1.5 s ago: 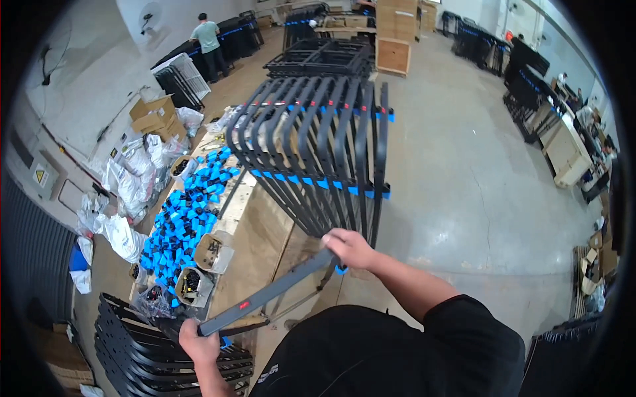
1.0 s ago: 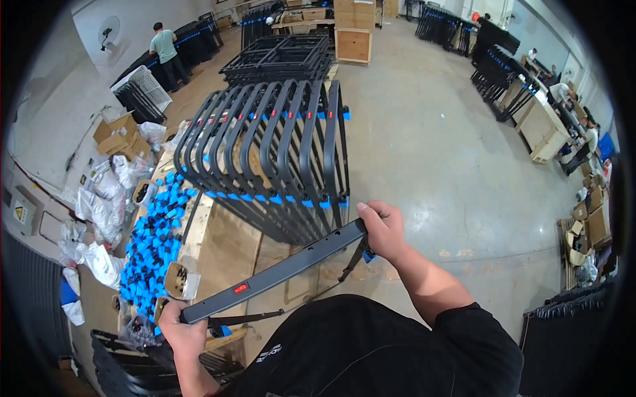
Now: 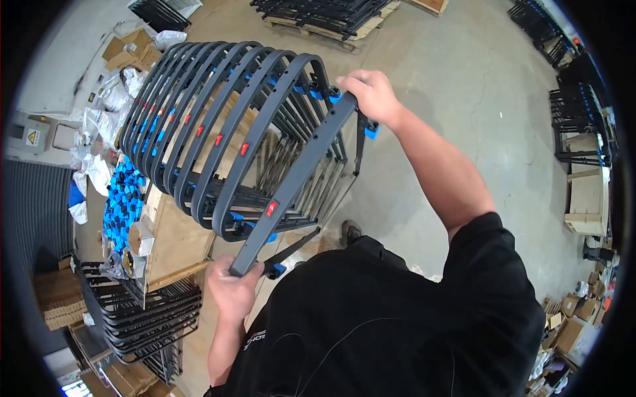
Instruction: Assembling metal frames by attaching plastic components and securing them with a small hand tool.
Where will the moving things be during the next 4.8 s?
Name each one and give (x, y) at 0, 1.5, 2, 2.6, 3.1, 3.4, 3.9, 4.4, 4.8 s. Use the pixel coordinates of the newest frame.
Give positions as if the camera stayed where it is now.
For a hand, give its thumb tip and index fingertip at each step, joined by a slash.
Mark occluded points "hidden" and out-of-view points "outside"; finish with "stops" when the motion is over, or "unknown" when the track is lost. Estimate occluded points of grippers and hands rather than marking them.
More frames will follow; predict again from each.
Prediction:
black metal frame with red tab and blue fittings: (296, 179) (253, 181) stops
black U-shaped metal frame: hidden hidden hidden hidden (102, 341) (103, 340) (116, 365) (155, 378) (149, 384)
left hand: (257, 265)/(246, 271) (249, 312)/(249, 313) (252, 342)/(254, 342) (195, 344)/(200, 345) (125, 363)/(127, 364) (116, 354)/(119, 356) (130, 377)/(135, 379) (177, 375)/(180, 378) (167, 376)/(169, 379)
right hand: (339, 81)/(345, 91) (334, 248)/(338, 244) (247, 251)/(254, 248) (212, 242)/(216, 240) (226, 236)/(231, 230) (213, 268)/(219, 263) (172, 281)/(176, 281) (207, 254)/(211, 248) (167, 276)/(171, 274)

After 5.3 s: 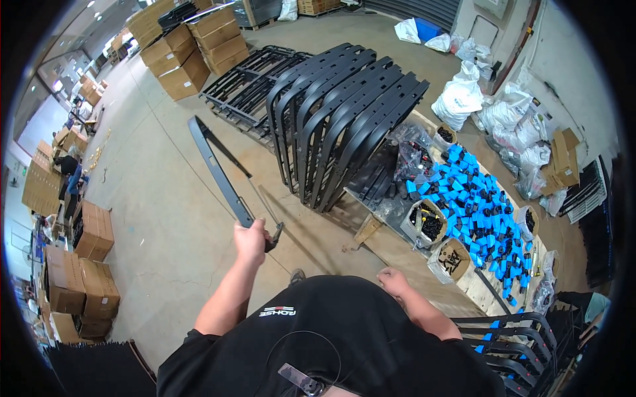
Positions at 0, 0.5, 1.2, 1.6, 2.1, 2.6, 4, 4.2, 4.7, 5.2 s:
black U-shaped metal frame: (219, 174) (276, 221) (397, 274) (437, 265) (452, 235) (450, 243) (455, 242) (456, 242) stops
left hand: (264, 218)/(257, 220) (242, 237)/(232, 222) (310, 204)/(310, 218) (393, 199)/(384, 209) (408, 173)/(399, 184) (409, 180)/(400, 190) (458, 211)/(448, 206) stops
right hand: (378, 276)/(378, 276) (344, 252)/(353, 245) (459, 305)/(468, 302) (478, 306)/(484, 308) (492, 274)/(496, 275) (494, 280)/(499, 282) (447, 255)/(445, 253) (441, 255)/(439, 250) (444, 253)/(443, 251) (467, 262)/(459, 258)

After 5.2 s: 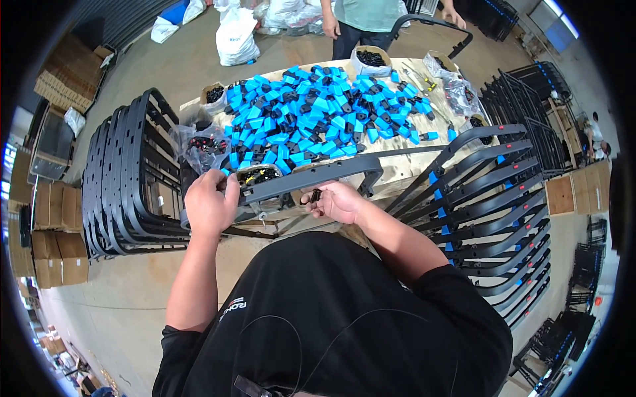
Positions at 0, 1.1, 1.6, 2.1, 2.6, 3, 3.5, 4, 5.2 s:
blue and black plastic fitting: hidden hidden hidden hidden hidden hidden hidden (273, 143) (343, 233)
handful of black bolts: (315, 197) (370, 240) (378, 244) (366, 232) (334, 208) (341, 213) (386, 220) (403, 231) (383, 221)
left hand: (232, 179)/(224, 185) (274, 189)/(275, 187) (271, 189)/(272, 183) (259, 190)/(262, 187) (324, 190)/(335, 194) (286, 188)/(294, 193) (282, 145)/(271, 140) (280, 145)/(268, 148) (349, 231)/(348, 227)
right hand: (317, 184)/(306, 190) (373, 227)/(367, 227) (383, 231)/(379, 230) (369, 217)/(364, 219) (339, 191)/(322, 199) (343, 203)/(331, 206) (387, 212)/(380, 218) (401, 216)/(394, 221) (384, 212)/(381, 211)

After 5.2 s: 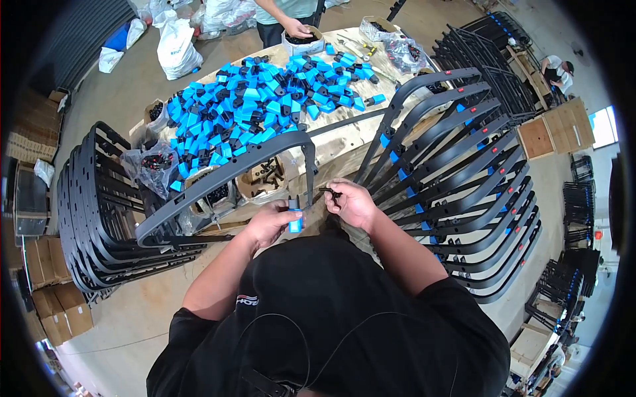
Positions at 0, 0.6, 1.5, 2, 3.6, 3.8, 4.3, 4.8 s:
blue and black plastic fitting: (295, 217) (320, 187) (318, 182) (318, 183) hidden hidden (313, 177) (314, 173)
handful of black bolts: (334, 196) (329, 175) (329, 175) (331, 175) (328, 179) (328, 182) hidden hidden
left hand: (300, 213)/(300, 210) (323, 187)/(322, 180) (320, 185)/(320, 182) (318, 184)/(318, 182) (326, 190)/(323, 176) (325, 190)/(323, 179) (299, 181)/(302, 185) (302, 175)/(305, 184)
right hand: (333, 186)/(330, 185) (324, 165)/(320, 167) (319, 165)/(319, 170) (320, 165)/(322, 169) (326, 169)/(312, 174) (325, 173)/(312, 175) (317, 175)/(321, 175) (316, 174)/(321, 171)

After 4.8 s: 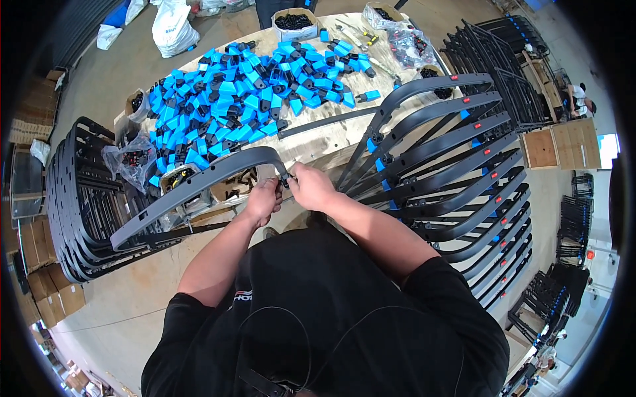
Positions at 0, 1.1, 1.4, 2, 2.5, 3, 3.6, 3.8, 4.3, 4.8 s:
blue and black plastic fitting: hidden hidden hidden hidden (309, 110) (252, 233) (166, 274) (173, 269) (169, 247) (169, 244)
handful of black bolts: hidden hidden hidden hidden (221, 246) (180, 259) (162, 280) (155, 273) hidden hidden
left hand: (277, 179)/(279, 190) (277, 179)/(282, 188) (279, 181)/(278, 184) (268, 213)/(265, 211) (230, 238)/(232, 238) (191, 258)/(192, 257) (166, 283)/(163, 275) (159, 275)/(160, 273) (154, 245)/(156, 247) (155, 245)/(157, 246)
right hand: (291, 181)/(297, 176) (292, 181)/(297, 177) (292, 181)/(297, 177) (323, 107)/(337, 98) (312, 107)/(319, 112) (265, 216)/(253, 225) (166, 268)/(162, 274) (171, 269)/(176, 272) (165, 256)/(170, 244) (166, 255)/(171, 242)

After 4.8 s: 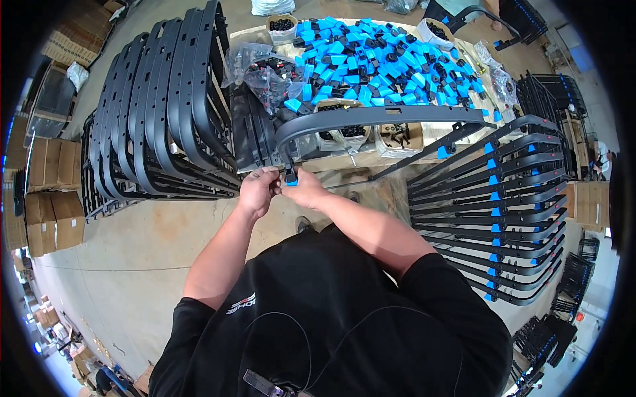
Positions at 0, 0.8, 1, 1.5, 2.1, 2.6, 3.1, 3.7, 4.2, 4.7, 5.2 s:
left hand: (276, 172)/(279, 174) (281, 169)/(283, 174) (282, 180)/(277, 170) (284, 190)/(274, 171) (286, 189)/(279, 171) (304, 201)/(306, 188) (299, 194)/(294, 188) (285, 172)/(279, 177) stops
right hand: (282, 189)/(286, 177) (288, 188)/(290, 182) (289, 188)/(289, 183) (290, 187)/(289, 183) (295, 182)/(296, 177) (320, 160)/(302, 171) (304, 184)/(300, 186) (295, 171)/(294, 167) (294, 172)/(293, 169) (299, 172)/(295, 164) (295, 166)/(294, 166)

